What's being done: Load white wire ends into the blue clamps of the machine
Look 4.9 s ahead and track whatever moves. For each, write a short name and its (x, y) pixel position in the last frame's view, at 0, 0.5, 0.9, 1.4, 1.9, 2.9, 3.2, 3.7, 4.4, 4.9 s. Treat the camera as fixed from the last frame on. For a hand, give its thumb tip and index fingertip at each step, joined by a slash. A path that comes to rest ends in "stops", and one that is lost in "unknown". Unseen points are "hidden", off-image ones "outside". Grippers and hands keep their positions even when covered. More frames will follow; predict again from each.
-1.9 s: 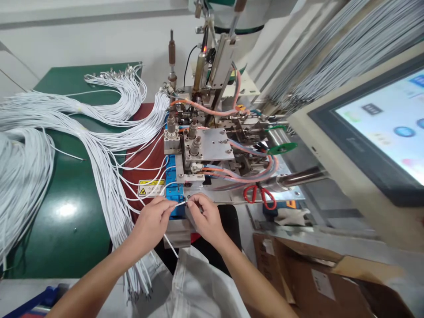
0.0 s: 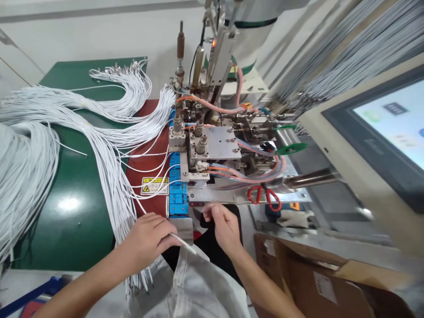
white wire: (179, 238) (188, 213) (184, 214) (180, 212) (182, 212) (178, 200) (177, 198) (177, 198) (172, 182) (172, 182)
white wire: hidden hidden hidden hidden hidden hidden hidden hidden (169, 244) (188, 213)
left hand: (178, 236)/(173, 235) (190, 216)/(196, 208) (189, 215)/(191, 218) (183, 212)/(186, 214) (183, 213)/(184, 213) (168, 201)/(174, 200) (168, 199)/(175, 200) (168, 202)/(175, 200) (163, 237)/(160, 242) (188, 215)/(194, 213)
right hand: (215, 206)/(203, 215) (203, 210)/(196, 213) (197, 213)/(194, 217) (192, 209)/(189, 214) (191, 210)/(190, 219) (194, 200)/(191, 204) (194, 197)/(192, 203) (191, 192)/(193, 205) (214, 199)/(207, 210) (204, 207)/(201, 210)

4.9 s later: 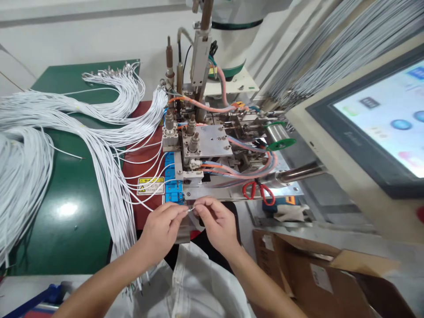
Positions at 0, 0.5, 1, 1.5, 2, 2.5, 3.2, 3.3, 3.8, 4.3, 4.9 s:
white wire: (183, 211) (179, 210) (177, 214) (178, 216) (177, 209) (177, 208) (173, 198) (173, 198) (173, 198) (167, 182) (167, 182)
white wire: hidden hidden hidden hidden hidden hidden hidden hidden hidden (143, 235) (180, 212)
left hand: (183, 213)/(189, 210) (181, 211)/(184, 210) (179, 216)/(185, 220) (179, 219)/(187, 218) (176, 212)/(180, 205) (175, 209)/(178, 199) (165, 200)/(171, 200) (164, 200)/(171, 200) (164, 203)/(171, 201) (142, 250)/(137, 256) (184, 213)/(189, 209)
right hand: (198, 204)/(195, 207) (191, 206)/(190, 210) (189, 213)/(189, 217) (191, 214)/(190, 220) (186, 207)/(184, 212) (189, 204)/(187, 210) (189, 195)/(188, 201) (187, 193)/(187, 201) (188, 191)/(188, 202) (208, 190)/(203, 201) (195, 209)/(192, 214)

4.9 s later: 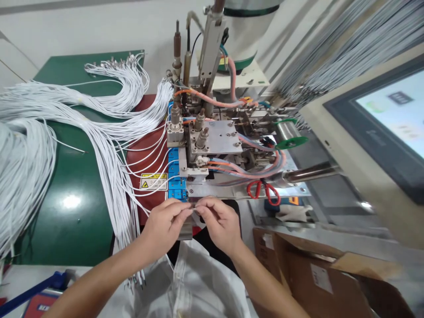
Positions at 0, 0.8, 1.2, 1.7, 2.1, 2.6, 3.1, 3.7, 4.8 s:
white wire: (184, 209) (182, 207) (181, 206) (181, 207) (177, 217) (176, 202) (176, 211) (180, 203) (177, 198)
left hand: (187, 210)/(192, 206) (184, 208)/(186, 209) (181, 208)/(183, 208) (182, 209)/(184, 210) (179, 218)/(183, 225) (178, 203)/(181, 200) (178, 213)/(183, 219) (182, 206)/(184, 195) (172, 201)/(178, 199)
right hand: (198, 207)/(196, 211) (192, 204)/(190, 207) (190, 204)/(189, 208) (191, 206)/(190, 208) (188, 215)/(185, 221) (191, 205)/(188, 210) (184, 210)/(182, 216) (188, 202)/(187, 203) (193, 195)/(191, 201)

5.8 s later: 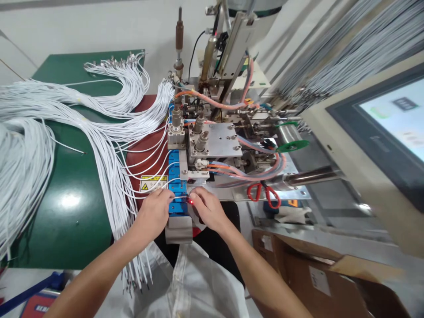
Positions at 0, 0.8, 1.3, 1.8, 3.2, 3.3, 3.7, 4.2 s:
white wire: (178, 197) (177, 197) (171, 180) stops
white wire: hidden hidden (161, 230) (178, 228) (181, 212) (183, 217) (181, 210) (183, 211)
left hand: (168, 198)/(175, 199) (167, 203)/(175, 199) (161, 231)/(162, 235) (164, 228)/(163, 229) (182, 213)/(187, 213) (183, 218)/(188, 224) (181, 213)/(184, 210) (180, 212)/(181, 198)
right hand: (191, 194)/(191, 202) (193, 190)/(193, 200) (213, 202)/(207, 213) (215, 212)/(202, 215) (193, 209)/(194, 214) (191, 215)/(193, 221) (190, 208)/(187, 215) (193, 209)/(190, 210)

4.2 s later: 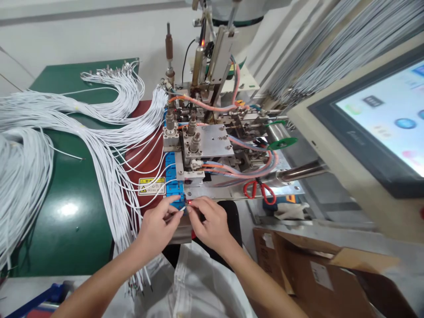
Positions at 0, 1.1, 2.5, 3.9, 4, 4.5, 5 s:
white wire: (180, 210) (175, 199) (168, 182) stops
white wire: hidden hidden (147, 226) (182, 213) (182, 213) (180, 210) (178, 210)
left hand: (178, 212)/(179, 199) (166, 199)/(173, 201) (150, 243)/(145, 247) (182, 214)/(187, 217) (181, 213)/(185, 222) (178, 211)/(180, 224) (177, 210)/(179, 225)
right hand: (191, 208)/(187, 210) (189, 193)/(187, 200) (206, 194)/(202, 207) (194, 210)/(190, 213) (193, 210)/(190, 214) (189, 208)/(186, 211) (187, 207)/(184, 212)

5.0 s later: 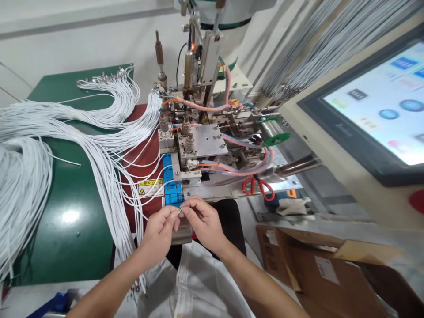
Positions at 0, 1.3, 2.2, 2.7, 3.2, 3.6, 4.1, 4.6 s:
white wire: (176, 211) (176, 221) (176, 208) (174, 200) (173, 199) (174, 200) (166, 184) (166, 184)
white wire: hidden hidden hidden hidden hidden hidden (149, 229) (182, 216)
left hand: (175, 211)/(178, 225) (177, 222)/(181, 233) (177, 210)/(182, 208) (166, 202)/(172, 201) (165, 202)/(172, 200) (166, 205)/(171, 202) (144, 235)/(152, 237) (174, 217)/(176, 215)
right hand: (185, 208)/(182, 212) (188, 218)/(186, 224) (187, 207)/(183, 210) (188, 199)/(187, 203) (185, 193)/(188, 204) (186, 192)/(191, 204) (205, 192)/(202, 204) (201, 215)/(194, 211)

